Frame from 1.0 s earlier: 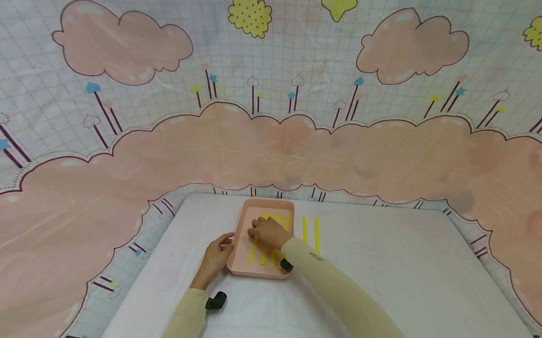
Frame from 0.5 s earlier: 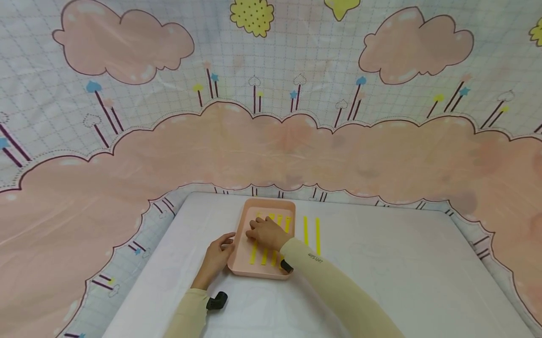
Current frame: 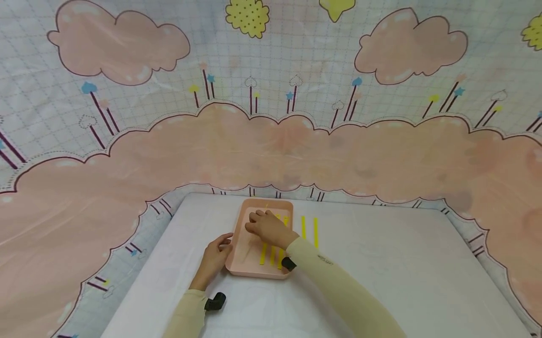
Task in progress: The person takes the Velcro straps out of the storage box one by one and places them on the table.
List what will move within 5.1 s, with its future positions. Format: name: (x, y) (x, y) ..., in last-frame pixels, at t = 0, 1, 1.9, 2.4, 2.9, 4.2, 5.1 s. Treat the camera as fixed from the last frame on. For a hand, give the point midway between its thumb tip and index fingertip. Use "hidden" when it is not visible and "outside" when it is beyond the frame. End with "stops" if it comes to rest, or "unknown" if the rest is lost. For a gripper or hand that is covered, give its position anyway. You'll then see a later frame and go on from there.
yellow Velcro strap: (252, 237) (269, 226) (289, 223) (298, 227) (308, 229) (331, 237) (328, 241)
right hand: (246, 232) (265, 226) (284, 219) (292, 222) (303, 222) (327, 228) (325, 231)

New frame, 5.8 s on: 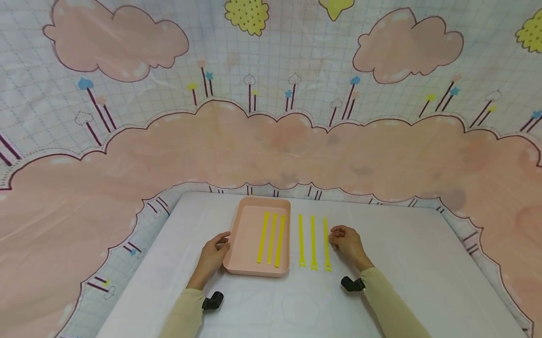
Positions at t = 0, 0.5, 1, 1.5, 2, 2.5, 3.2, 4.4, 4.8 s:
right hand: (325, 235) (324, 229) (318, 225) (311, 225) (298, 222) (287, 222) (269, 229) (255, 236) (255, 238)

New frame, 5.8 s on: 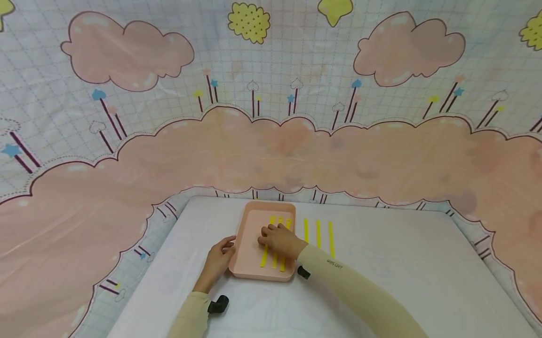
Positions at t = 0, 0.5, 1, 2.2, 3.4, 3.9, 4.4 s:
yellow Velcro strap: (268, 242) (265, 243) (263, 244) (264, 228) (283, 228) (292, 228) (303, 228)
right hand: (258, 245) (256, 246) (255, 248) (259, 229) (278, 218) (288, 216) (300, 214)

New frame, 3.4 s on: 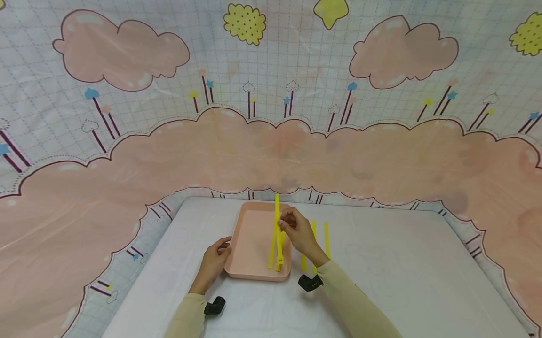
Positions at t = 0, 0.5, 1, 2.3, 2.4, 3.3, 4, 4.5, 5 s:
yellow Velcro strap: (279, 229) (287, 229) (299, 229) (328, 237) (330, 237) (340, 241) (341, 243) (340, 244) (340, 247)
right hand: (274, 220) (283, 217) (295, 216) (323, 223) (326, 224) (335, 229) (335, 233) stops

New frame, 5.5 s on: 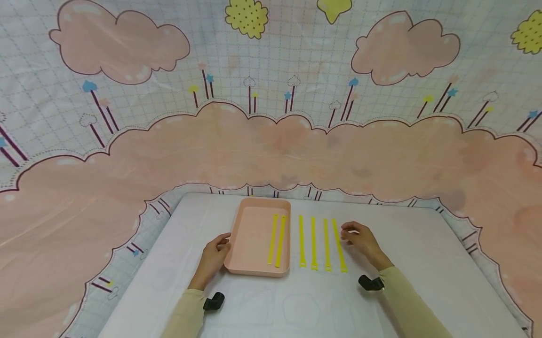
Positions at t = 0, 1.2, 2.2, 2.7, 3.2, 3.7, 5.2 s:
right hand: (335, 230) (306, 229) (278, 227) (270, 232) (264, 238) stops

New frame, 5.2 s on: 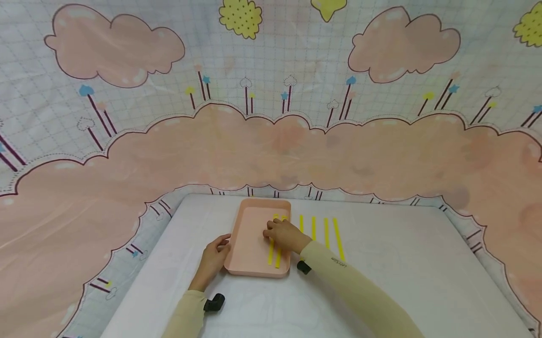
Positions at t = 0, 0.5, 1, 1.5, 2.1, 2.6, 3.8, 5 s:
yellow Velcro strap: (272, 239) (271, 239) (270, 240) (268, 240) (269, 240) (268, 235) (282, 223) (305, 228)
right hand: (264, 238) (263, 238) (260, 240) (259, 240) (260, 240) (261, 237) (277, 220) (300, 223)

